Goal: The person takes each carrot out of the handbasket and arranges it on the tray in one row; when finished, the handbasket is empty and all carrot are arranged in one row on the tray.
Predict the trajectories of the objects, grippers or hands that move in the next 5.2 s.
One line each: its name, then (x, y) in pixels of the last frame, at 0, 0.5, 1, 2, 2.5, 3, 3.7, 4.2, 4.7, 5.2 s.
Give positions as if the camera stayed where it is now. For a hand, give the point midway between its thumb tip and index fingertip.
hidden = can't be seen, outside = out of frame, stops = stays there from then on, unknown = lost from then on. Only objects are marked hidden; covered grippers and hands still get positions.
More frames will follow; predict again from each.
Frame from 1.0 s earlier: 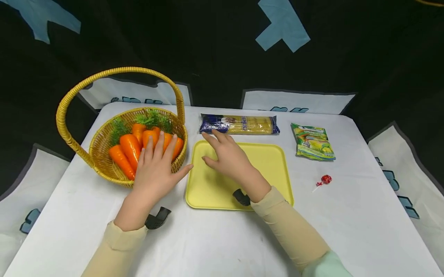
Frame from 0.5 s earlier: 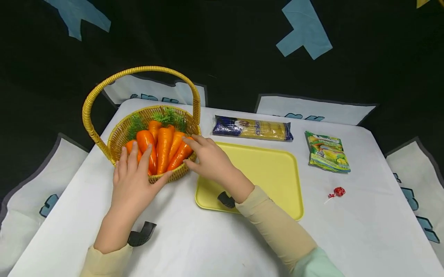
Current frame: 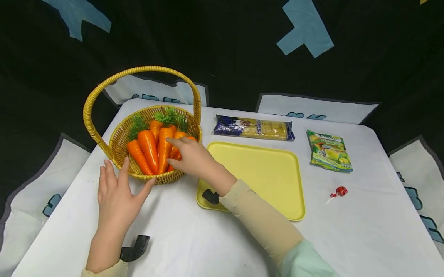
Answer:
orange carrot with green leaves: (164, 148) (167, 147) (168, 145) (166, 142) (168, 138) (199, 155) (205, 173) (205, 174) (208, 175) (210, 176)
right hand: (163, 150) (158, 149) (152, 147) (153, 145) (159, 139) (191, 156) (198, 174) (198, 175) (202, 176) (206, 175)

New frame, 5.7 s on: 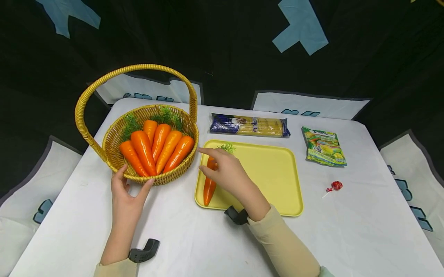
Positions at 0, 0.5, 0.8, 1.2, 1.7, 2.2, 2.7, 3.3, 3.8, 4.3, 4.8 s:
orange carrot with green leaves: (144, 152) (144, 152) (144, 152) (142, 149) (141, 150) (140, 146) (145, 138) (203, 153) (234, 175) (223, 177) (218, 177)
right hand: (193, 158) (155, 152) (143, 155) (136, 159) (136, 162) (135, 156) (137, 147) (194, 163) (224, 180) (214, 183) (206, 182)

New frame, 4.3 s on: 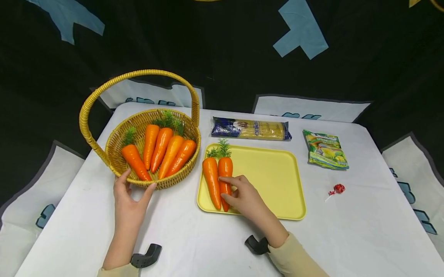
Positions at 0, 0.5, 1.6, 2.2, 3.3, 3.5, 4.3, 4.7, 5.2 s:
orange carrot with green leaves: (225, 181) (220, 181) (223, 182) (226, 168) stops
light orange carrot with green leaves: (171, 155) (171, 155) (171, 155) (171, 155) (171, 155) (171, 155) (163, 160) (161, 159) (160, 159)
right hand: (216, 187) (208, 186) (212, 185) (208, 169) (163, 144) (164, 144) (161, 147) (160, 148) (156, 144)

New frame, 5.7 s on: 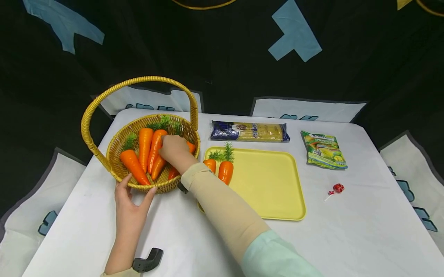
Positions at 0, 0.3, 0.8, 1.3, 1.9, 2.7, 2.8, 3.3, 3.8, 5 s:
light orange carrot with green leaves: (160, 162) (161, 158) (159, 154) (168, 144) (209, 161) (236, 185) (235, 184) (234, 185) (242, 180) (242, 180)
right hand: (158, 148) (158, 143) (155, 141) (161, 134) (204, 152) (229, 176) (228, 176) (226, 177) (209, 159) (146, 148)

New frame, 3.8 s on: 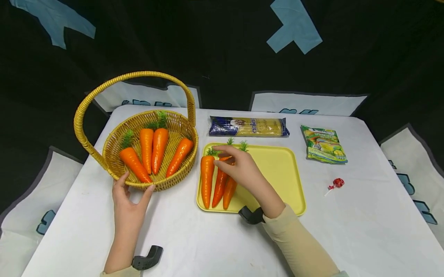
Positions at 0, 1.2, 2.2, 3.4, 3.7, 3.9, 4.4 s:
orange carrot with green leaves: (159, 148) (155, 148) (162, 137) (263, 181) (265, 189) (261, 186) (248, 177)
right hand: (208, 155) (143, 146) (152, 136) (255, 180) (255, 188) (251, 185) (239, 177)

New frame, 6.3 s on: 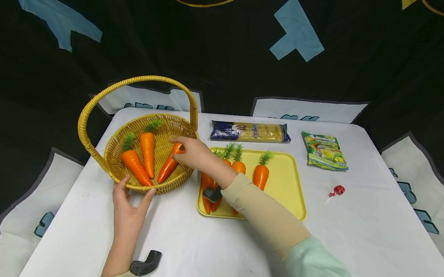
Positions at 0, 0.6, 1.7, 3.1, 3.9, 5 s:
orange carrot with short stem: (171, 162) (164, 157) (159, 148) (275, 178) (270, 189) (265, 189)
right hand: (166, 148) (161, 150) (150, 145) (269, 172) (260, 184) (253, 187)

